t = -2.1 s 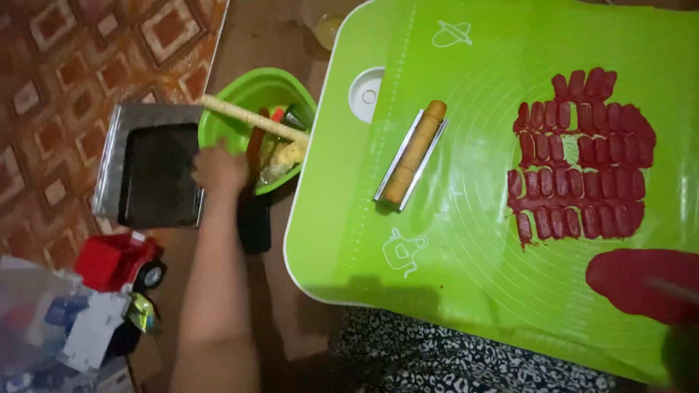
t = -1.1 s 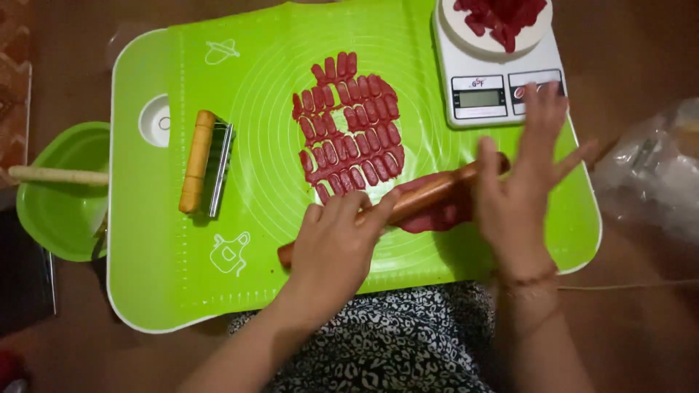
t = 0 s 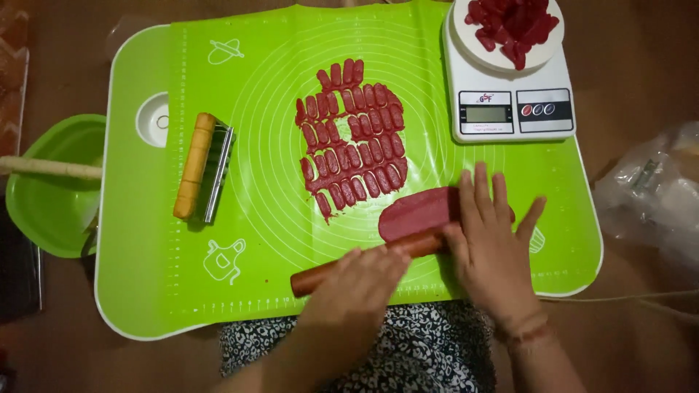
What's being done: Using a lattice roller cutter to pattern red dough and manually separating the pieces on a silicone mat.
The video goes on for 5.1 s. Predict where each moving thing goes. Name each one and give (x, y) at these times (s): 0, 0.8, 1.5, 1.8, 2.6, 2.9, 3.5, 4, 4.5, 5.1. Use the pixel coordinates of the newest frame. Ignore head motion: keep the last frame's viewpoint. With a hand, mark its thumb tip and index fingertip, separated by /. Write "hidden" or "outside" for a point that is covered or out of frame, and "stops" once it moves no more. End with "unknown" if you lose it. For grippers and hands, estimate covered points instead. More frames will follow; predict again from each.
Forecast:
dark wooden rolling pin: (402, 249) (391, 246) (381, 219) (393, 247) (386, 226) (396, 241) (409, 266) (397, 234) (202, 236) (34, 237)
left hand: (382, 286)/(407, 255) (388, 299)/(383, 238) (366, 227)/(357, 174) (391, 295)/(388, 237) (387, 246)/(362, 189) (401, 287)/(388, 226) (397, 308)/(406, 263) (381, 254)/(362, 225) unknown
right hand: (443, 221)/(462, 171) (444, 218)/(463, 167) (407, 142)/(441, 89) (454, 210)/(473, 161) (413, 153)/(441, 104) (445, 185)/(466, 137) (485, 243)/(494, 194) (521, 198)/(552, 145) (447, 253)/(477, 196) (402, 265)/(426, 195)

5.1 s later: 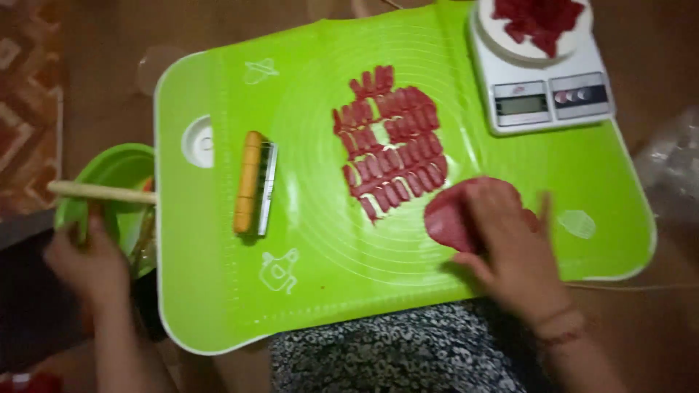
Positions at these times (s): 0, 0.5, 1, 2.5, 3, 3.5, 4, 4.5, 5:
dark wooden rolling pin: (93, 257) (204, 223) stops
metal dough cutter with wooden handle: (255, 183) (290, 169) (500, 219) (482, 224) (479, 228) (477, 223) (457, 184) (465, 192) (472, 191)
left hand: (95, 227)/(81, 227) (279, 208)/(271, 220) (485, 239)/(455, 226) (466, 248)/(439, 245) (462, 248)/(434, 245) (460, 248)/(433, 239) (432, 198)/(408, 207) (452, 210)/(419, 208) (456, 213)/(425, 207)
right hand: (452, 253)/(467, 183) (531, 224)/(550, 173) (559, 227)/(559, 190) (533, 240)/(563, 175) (491, 277)/(556, 170) (492, 277)/(549, 171) stops

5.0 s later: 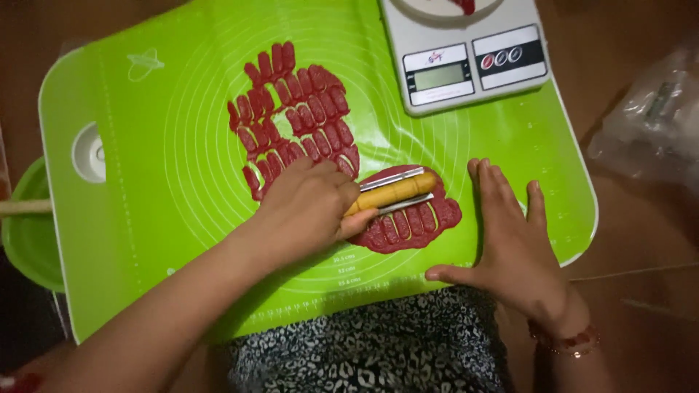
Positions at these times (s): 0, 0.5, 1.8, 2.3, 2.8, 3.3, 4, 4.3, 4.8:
metal dough cutter with wooden handle: (384, 195) (378, 203) (45, 261) (283, 248) (316, 220) (319, 215) (167, 136) (25, 226) (215, 269)
left hand: (373, 219)/(344, 213) (372, 221)/(344, 218) (50, 292)/(76, 274) (282, 269)/(276, 247) (315, 241)/(308, 228) (320, 237)/(299, 239) (147, 209)/(180, 217) (32, 244)/(66, 254) (206, 279)/(201, 260)
right hand: (422, 284)/(474, 163) (424, 283)/(473, 164) (470, 206)/(466, 178) (478, 196)/(474, 181) (479, 195)/(470, 184) (473, 197)/(466, 186) (481, 199)/(476, 182) (482, 207)/(479, 189) (449, 230)/(447, 209)

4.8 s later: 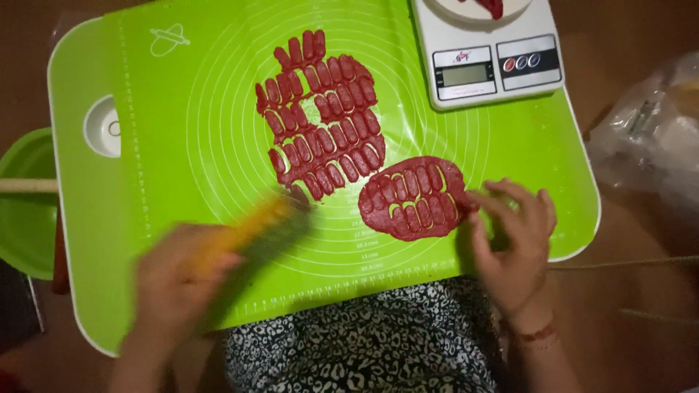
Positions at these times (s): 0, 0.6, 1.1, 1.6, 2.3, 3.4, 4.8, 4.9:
metal dough cutter with wooden handle: (249, 238) (369, 230) (368, 230) (360, 225) (112, 187) (123, 176) stops
wad of red dough scraps: hidden hidden hidden hidden hidden (456, 164) (453, 244) (442, 238)
left hand: (228, 253)/(223, 235) (359, 250)/(350, 234) (357, 247)/(345, 236) (349, 252)/(339, 236) (106, 207)/(105, 206) (351, 197)/(361, 174) (411, 163)/(410, 172) (406, 170)/(409, 167)
right hand: (469, 217)/(470, 197) (491, 205)/(489, 184) (486, 205)/(483, 186) (485, 208)/(482, 190) (477, 210)/(475, 189) (460, 167)/(455, 150) (435, 257)/(451, 241) (433, 253)/(443, 243)

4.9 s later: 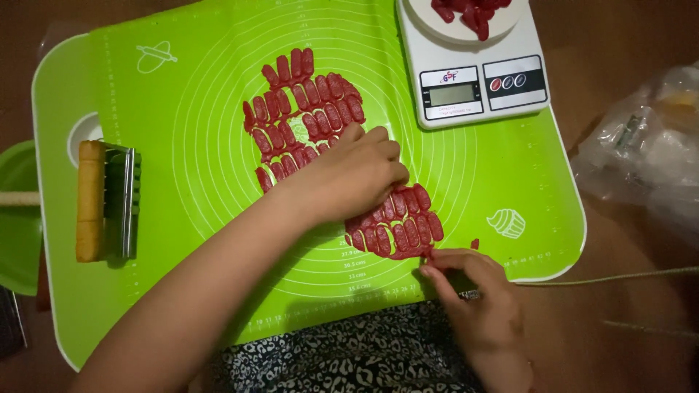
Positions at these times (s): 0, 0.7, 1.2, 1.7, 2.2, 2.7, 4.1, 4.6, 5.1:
wad of red dough scraps: (429, 260) (406, 264) (420, 264) (408, 261) (403, 262) (397, 267) (401, 285) (314, 292) (218, 299)
left hand: (393, 192)/(396, 188) (369, 199)/(368, 192) (341, 249)/(342, 228) (368, 261)/(347, 205) (362, 243)/(359, 236) (365, 269)/(373, 236) (392, 296)/(386, 281) (398, 288)/(408, 299) (242, 308)/(231, 285)
right hand: (420, 275)/(430, 265) (396, 275)/(409, 270) (405, 274)/(425, 253) (407, 271)/(414, 251) (407, 271)/(410, 256) (396, 290)/(397, 275) (398, 296)/(419, 274) (464, 260)/(465, 253) (446, 278)/(449, 255)

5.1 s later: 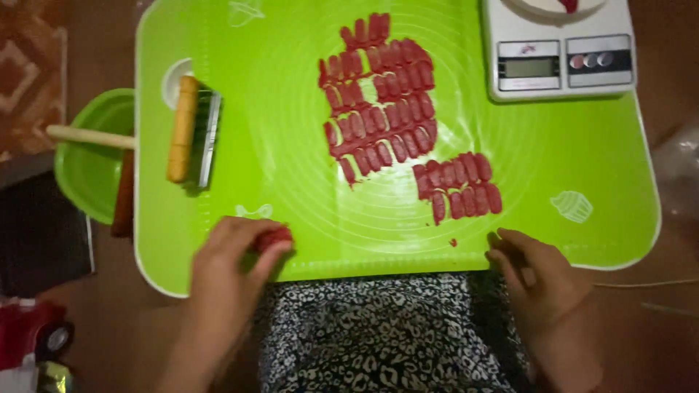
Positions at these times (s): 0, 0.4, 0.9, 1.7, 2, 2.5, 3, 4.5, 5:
wad of red dough scraps: (274, 238) (268, 242) (458, 243) (274, 214) (268, 217) (271, 219) (275, 215) (281, 214) (259, 218)
left hand: (294, 250)/(286, 228) (288, 252)/(282, 235) (452, 252)/(470, 222) (283, 223)/(293, 202) (280, 222)/(292, 203) (278, 222)/(292, 206) (277, 218)/(290, 202) (284, 224)/(291, 185) (254, 211)/(279, 192)
right hand: (491, 258)/(497, 236) (462, 244)/(462, 231) (471, 266)/(489, 243) (490, 168)/(477, 148) (477, 166)/(466, 150) (489, 167)/(472, 155) (482, 169)/(470, 148) (317, 65)/(322, 67) (245, 239)/(231, 227)

